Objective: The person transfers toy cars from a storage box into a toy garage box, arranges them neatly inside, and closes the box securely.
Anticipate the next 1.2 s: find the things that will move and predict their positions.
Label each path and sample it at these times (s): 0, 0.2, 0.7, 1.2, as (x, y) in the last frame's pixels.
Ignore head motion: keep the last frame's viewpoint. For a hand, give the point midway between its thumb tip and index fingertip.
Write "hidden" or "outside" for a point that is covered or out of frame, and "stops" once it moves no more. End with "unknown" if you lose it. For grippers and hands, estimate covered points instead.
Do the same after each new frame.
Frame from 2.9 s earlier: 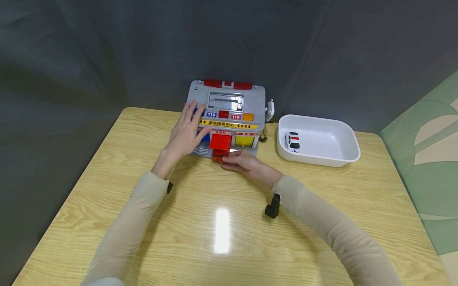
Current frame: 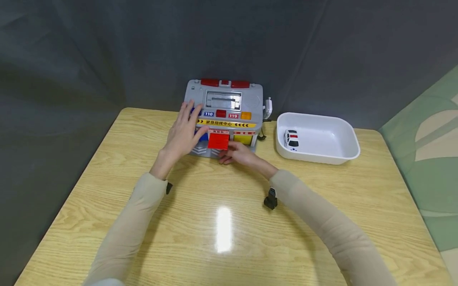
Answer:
right hand: (227, 149) (226, 150) (228, 151) (240, 152)

